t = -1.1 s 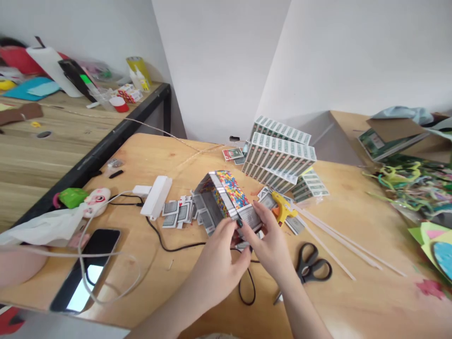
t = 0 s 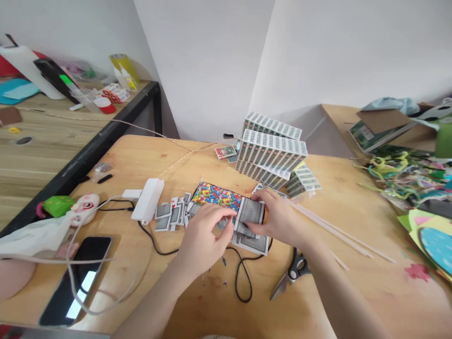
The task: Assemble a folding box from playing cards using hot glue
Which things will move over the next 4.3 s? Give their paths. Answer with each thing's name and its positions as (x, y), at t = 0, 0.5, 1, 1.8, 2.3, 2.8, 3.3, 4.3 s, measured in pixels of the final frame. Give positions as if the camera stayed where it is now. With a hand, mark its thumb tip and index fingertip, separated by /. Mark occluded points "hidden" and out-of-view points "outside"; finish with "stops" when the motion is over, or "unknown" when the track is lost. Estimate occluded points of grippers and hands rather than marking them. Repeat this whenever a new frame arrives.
left hand: (229, 220)/(236, 216) (246, 225)/(250, 202) (244, 223)/(254, 204) (242, 224)/(257, 208) (239, 228)/(252, 210) (238, 228)/(251, 208) (237, 226)/(253, 204) (220, 218)/(230, 196)
right hand: (251, 223)/(252, 203) (253, 226)/(253, 200) (266, 216)/(258, 211) (257, 212)/(247, 212) (256, 218)/(248, 217) (253, 215)/(247, 219) (259, 219)/(245, 215) (254, 227)/(234, 216)

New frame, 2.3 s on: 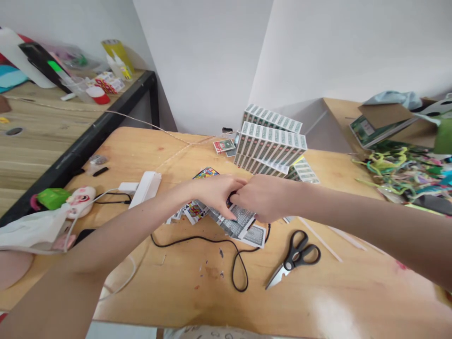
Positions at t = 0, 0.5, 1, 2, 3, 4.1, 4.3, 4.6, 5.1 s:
playing-card box with colorful patterned panels: (224, 201) (223, 201) (223, 201) (221, 203) (217, 202) (217, 194) (219, 195) (220, 194) (223, 194)
left hand: (235, 222)/(249, 204) (235, 222)/(248, 202) (234, 220)/(250, 199) (216, 212)/(227, 190) (242, 230)/(235, 228) (227, 213)/(222, 216) (227, 211)/(221, 214) (227, 211)/(223, 211) (223, 205)/(222, 209)
right hand: (253, 212)/(245, 211) (250, 209)/(244, 213) (256, 213)/(241, 209) (251, 221)/(230, 210) (245, 224)/(234, 217) (242, 213)/(236, 209) (242, 215)/(236, 210) (242, 217)/(235, 212) (238, 224)/(231, 207)

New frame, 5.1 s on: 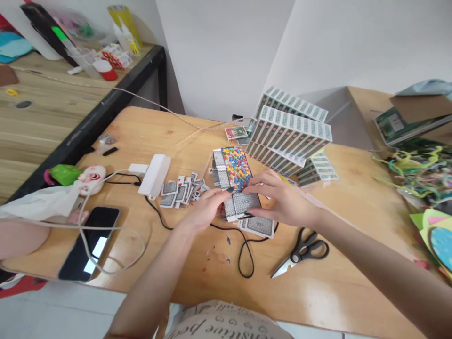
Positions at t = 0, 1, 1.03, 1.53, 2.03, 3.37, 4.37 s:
right hand: (249, 213)/(243, 196) (245, 214)/(240, 198) (246, 214)/(240, 198) (238, 214)/(235, 198) (238, 213)/(235, 197) (241, 211)/(237, 208) (247, 210)/(246, 198)

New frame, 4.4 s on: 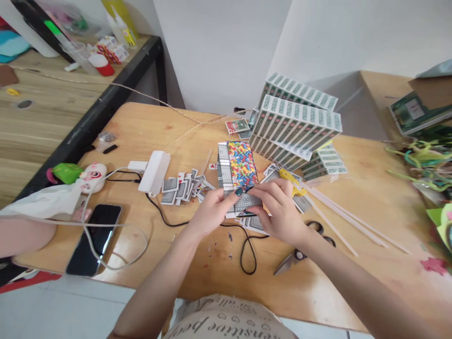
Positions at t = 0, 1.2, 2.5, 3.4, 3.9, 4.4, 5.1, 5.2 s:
left hand: (241, 192)/(239, 202) (242, 211)/(243, 192) (240, 209)/(242, 197) (233, 211)/(233, 193) (237, 209)/(242, 196) stops
right hand: (248, 207)/(247, 195) (255, 211)/(248, 194) (254, 209)/(251, 190) (253, 209)/(251, 194) (254, 210)/(250, 195) (253, 207)/(249, 196) (255, 210)/(250, 196) (257, 212)/(250, 195)

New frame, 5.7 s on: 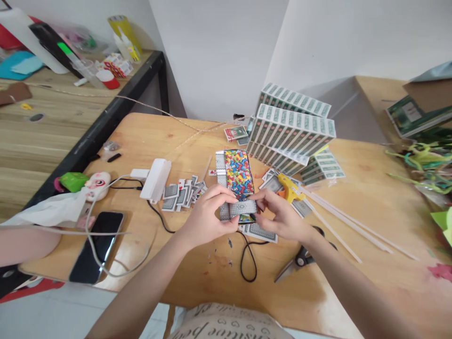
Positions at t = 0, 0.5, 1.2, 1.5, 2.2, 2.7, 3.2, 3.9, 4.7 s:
playing-card box with colorful patterned panels: (237, 185) (236, 185) (236, 186) (236, 186) (236, 185) (236, 186) (236, 187) (237, 186) (227, 184)
left hand: (234, 214)/(239, 205) (235, 214)/(240, 206) (234, 214)/(236, 207) (229, 219)/(234, 206) (232, 216)/(231, 210) (229, 216)/(231, 211) (232, 217)/(231, 211) (236, 216)/(236, 208) (250, 206)/(245, 205)
right hand: (257, 216)/(251, 204) (254, 215)/(247, 207) (254, 217)/(249, 204) (255, 217)/(250, 205) (253, 217)/(249, 204) (254, 217)/(251, 203) (250, 216)/(254, 210) (251, 215)/(251, 213) (292, 200)/(292, 206)

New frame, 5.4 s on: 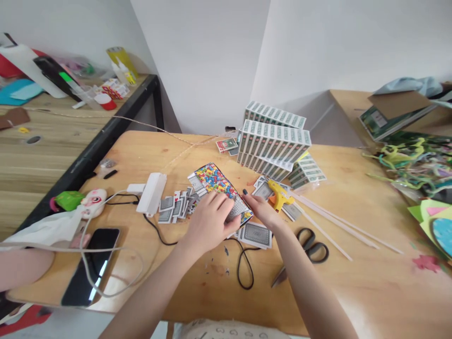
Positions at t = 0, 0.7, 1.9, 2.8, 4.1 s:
playing-card box with colorful patterned panels: (220, 193) (234, 197) (251, 194) (252, 200) (252, 198)
left hand: (236, 214)/(232, 215) (220, 225)/(221, 215) (219, 231)/(226, 208) (227, 222)/(228, 209) (224, 221)/(232, 214)
right hand: (244, 194)/(235, 203) (247, 194)/(251, 196) (258, 197)/(264, 188) (257, 202)/(269, 198) (258, 203)/(270, 200)

